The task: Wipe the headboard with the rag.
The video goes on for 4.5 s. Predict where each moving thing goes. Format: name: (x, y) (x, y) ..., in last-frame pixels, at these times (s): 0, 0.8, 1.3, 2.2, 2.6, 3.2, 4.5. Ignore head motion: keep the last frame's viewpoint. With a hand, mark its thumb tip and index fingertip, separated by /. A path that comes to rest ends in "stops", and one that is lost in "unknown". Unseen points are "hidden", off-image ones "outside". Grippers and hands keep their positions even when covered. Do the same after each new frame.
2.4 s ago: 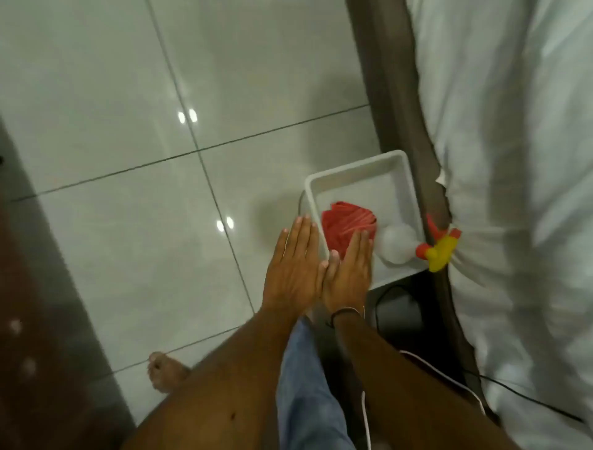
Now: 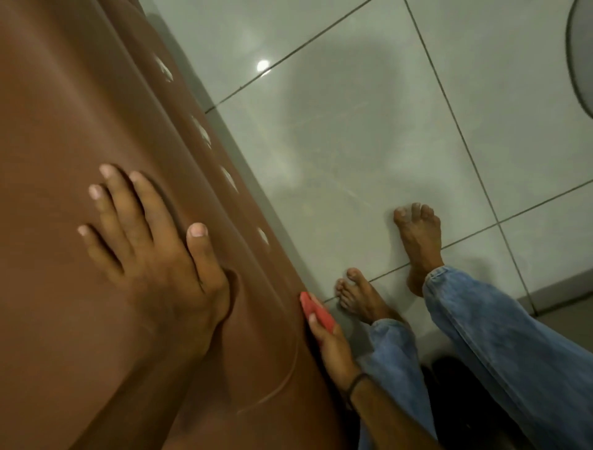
red rag: (317, 312) (261, 240) (271, 249) (242, 205) (209, 155) (213, 136) (142, 24)
left hand: (183, 221)/(120, 176) (193, 229)/(132, 183) (195, 228)/(136, 186) (57, 11)/outside (82, 33)/outside (102, 51)/outside outside
right hand: (400, 226)/(407, 212) (249, 249)/(245, 223) (261, 258)/(256, 233) (233, 213)/(229, 190) (251, 118)/(245, 104) (198, 132)/(199, 118) (116, 15)/(117, 9)

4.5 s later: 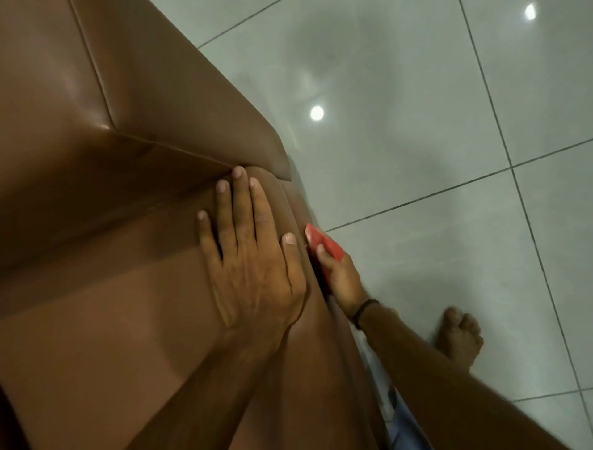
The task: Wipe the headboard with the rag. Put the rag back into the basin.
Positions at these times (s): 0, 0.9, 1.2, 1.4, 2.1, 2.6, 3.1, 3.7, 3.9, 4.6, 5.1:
red rag: (323, 243) (291, 193) (308, 200) (297, 189) (330, 264) (348, 329) (385, 425) outside (382, 418) outside outside
left hand: (282, 232)/(243, 182) (282, 235)/(243, 187) (283, 234)/(246, 182) (284, 231)/(245, 183) (310, 304)/(272, 259) (338, 401)/(299, 361) outside/(326, 422) outside outside outside outside
right hand: (309, 240)/(302, 221) (280, 195)/(271, 177) (298, 186)/(296, 187) (285, 194)/(277, 181) (313, 262)/(307, 245) (332, 336)/(325, 304) (374, 435)/(363, 396) (390, 441)/(378, 419) (389, 416)/(373, 388) outside outside

